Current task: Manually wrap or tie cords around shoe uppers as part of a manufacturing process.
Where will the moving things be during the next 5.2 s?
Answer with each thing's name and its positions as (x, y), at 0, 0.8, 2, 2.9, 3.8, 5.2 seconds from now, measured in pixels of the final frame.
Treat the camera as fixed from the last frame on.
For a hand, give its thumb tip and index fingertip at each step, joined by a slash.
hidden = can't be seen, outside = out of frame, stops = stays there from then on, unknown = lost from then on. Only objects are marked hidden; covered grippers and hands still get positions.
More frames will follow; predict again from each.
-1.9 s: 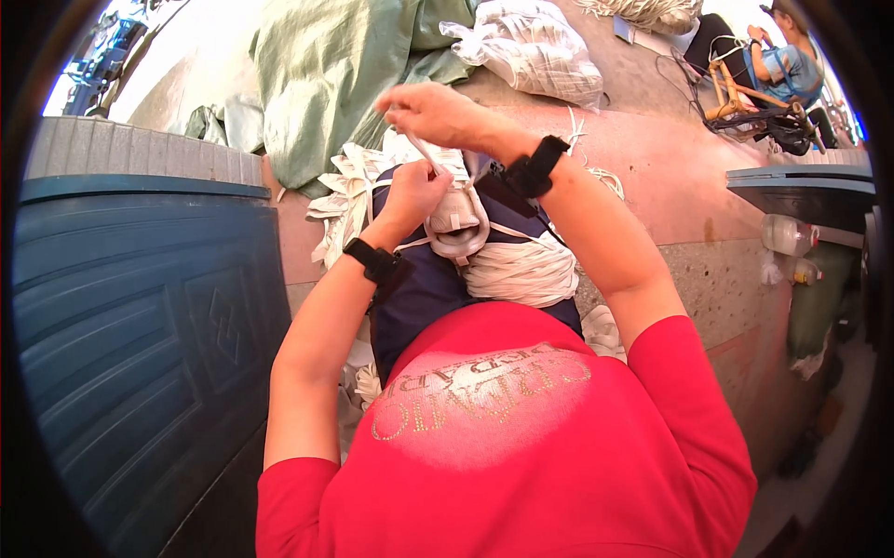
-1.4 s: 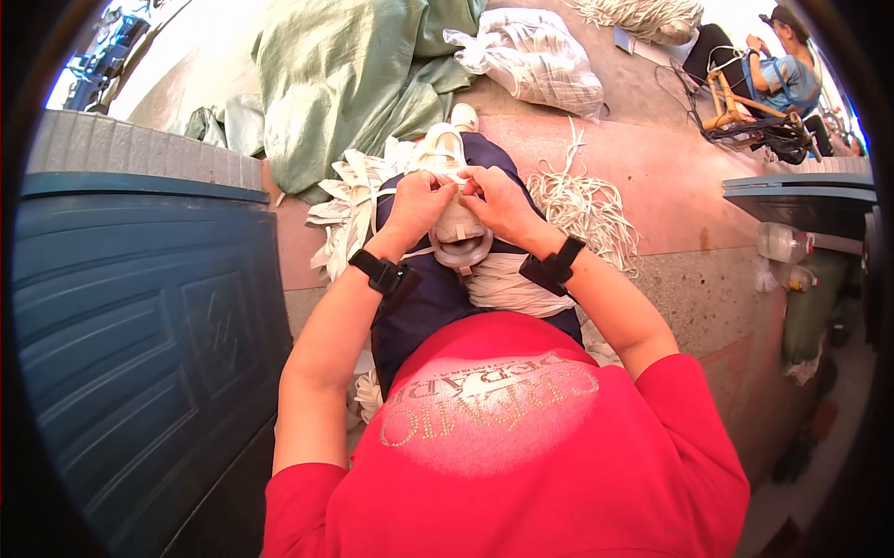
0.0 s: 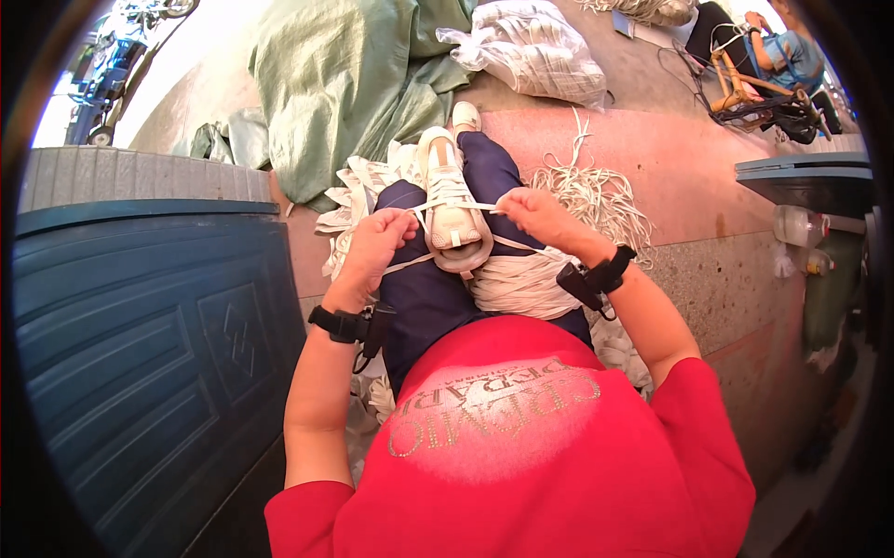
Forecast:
white shoelace: (450, 202) (451, 197) (449, 192) (488, 174) (531, 187) (476, 177)
left hand: (402, 212)/(410, 220) (408, 219)/(406, 221) (427, 210)/(418, 207) (481, 166)/(480, 147) (435, 164)/(438, 155) (416, 191)/(413, 192)
right hand: (505, 204)/(501, 212) (500, 215)/(500, 220) (474, 208)/(489, 202) (481, 202)/(479, 195) (796, 93)/(784, 102) outside/(734, 26)

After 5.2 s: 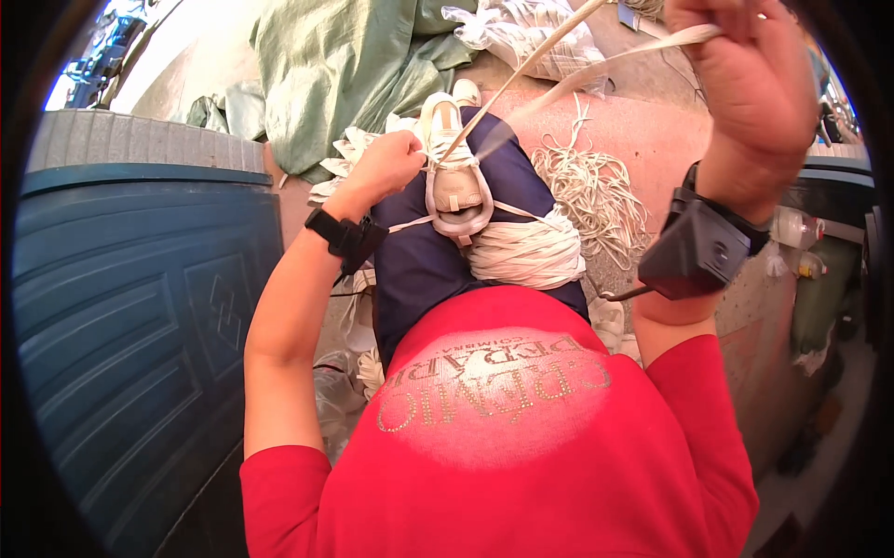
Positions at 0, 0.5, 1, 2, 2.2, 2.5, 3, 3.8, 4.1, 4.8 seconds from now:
white shoelace: (489, 119) (486, 106) (456, 149) (450, 163) (443, 162) (447, 163) (450, 159) (457, 149) (498, 145) (441, 160)
left hand: (416, 154)/(413, 156) (463, 139)/(467, 140) (213, 68)/(219, 71) (416, 191)/(418, 199) (407, 187)/(410, 191) (415, 178)/(412, 179) (424, 178)/(417, 177) (439, 145)/(433, 145) (480, 150)/(477, 150) (407, 171)/(406, 163)

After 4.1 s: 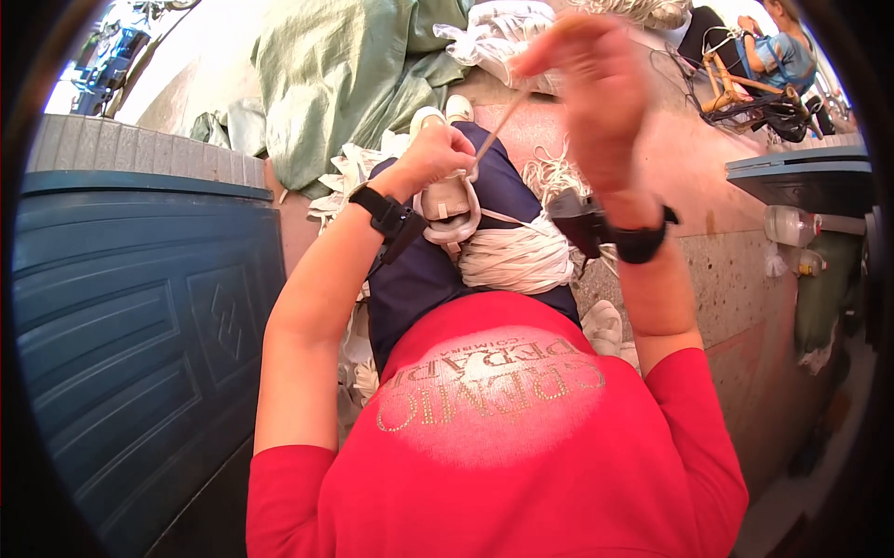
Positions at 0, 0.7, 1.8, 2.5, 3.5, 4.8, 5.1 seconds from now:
white shoelace: (482, 151) (434, 171) (423, 133) (436, 164) (439, 175) stops
left hand: (470, 159)/(467, 160) (401, 181)/(401, 173) (471, 194)/(490, 170) (306, 115)/(312, 114) (401, 204)/(402, 211) (421, 185)/(415, 189) (417, 199)/(412, 198)
right hand: (558, 50)/(543, 55) (438, 196)/(444, 199) outside/(469, 5) (627, 7)/(626, 21) (479, 186)/(478, 183) (471, 188)/(482, 189) (469, 190)/(482, 186)

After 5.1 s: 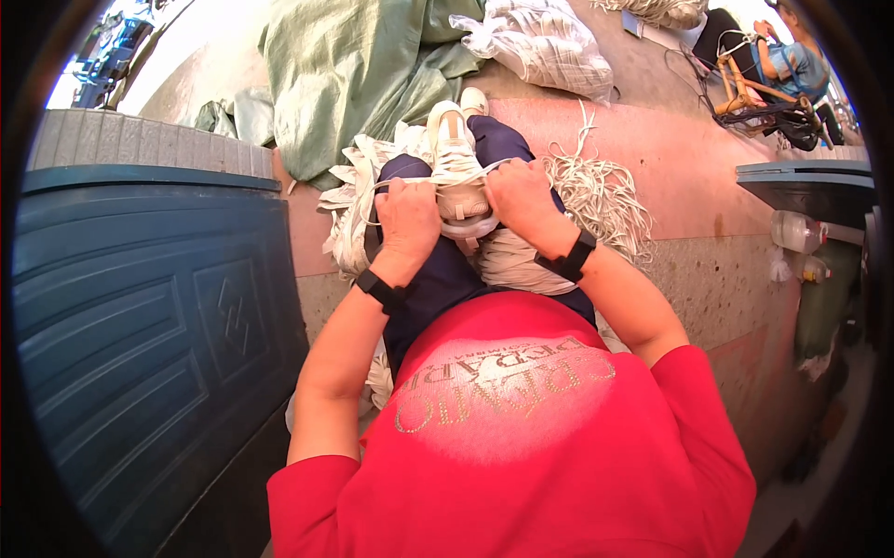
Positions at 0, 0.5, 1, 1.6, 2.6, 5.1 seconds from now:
ring bundle of laced white shoe uppers: (460, 188) (458, 191) (458, 194) (462, 190) (403, 173) outside
white shoelace: (455, 170) (453, 169) (457, 152) (454, 161) (454, 161) hidden
left hand: (433, 198)/(427, 196) (432, 203)/(432, 196) (443, 133)/(439, 134) (446, 205)/(429, 202) (379, 175)/(388, 192) outside
right hand: (485, 189)/(498, 185) (497, 184)/(494, 178) (466, 132)/(470, 118) (522, 213)/(525, 198) (493, 154)/(492, 145) outside

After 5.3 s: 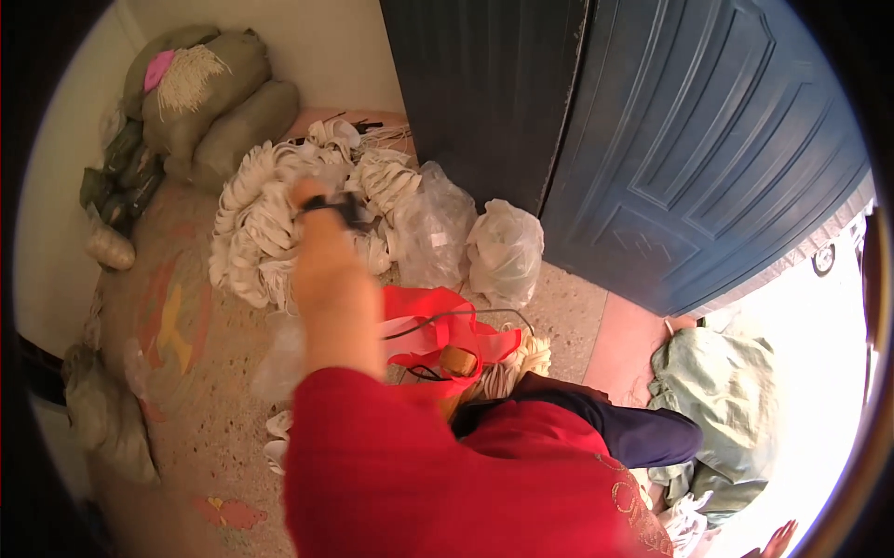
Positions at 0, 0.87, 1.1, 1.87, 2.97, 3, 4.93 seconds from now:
bundle of unlaced white shoe uppers on a black cord: hidden outside outside (368, 537) outside outside (691, 557)
left hand: (330, 186)/(314, 182) (671, 452)/(670, 452) (671, 453)/(669, 452) (656, 482)/(656, 477) (677, 472)/(677, 468) (674, 471)/(674, 467) (724, 473)/(746, 463)

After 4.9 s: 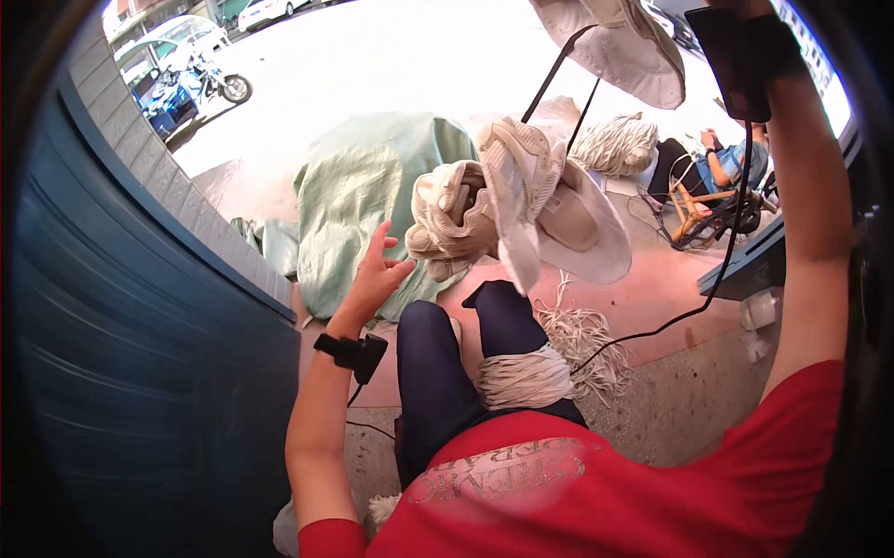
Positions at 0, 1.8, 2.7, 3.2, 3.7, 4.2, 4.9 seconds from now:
bundle of unlaced white shoe uppers on a black cord: (520, 202) (408, 273) (395, 292) (426, 303) (463, 302) (384, 254) (378, 265)
left hand: (409, 261)/(388, 222) (368, 278)/(360, 271) (387, 275)/(378, 265) (369, 295)/(376, 292) (471, 309)/(463, 307) (288, 140)/(272, 157) (254, 254)/(249, 272)

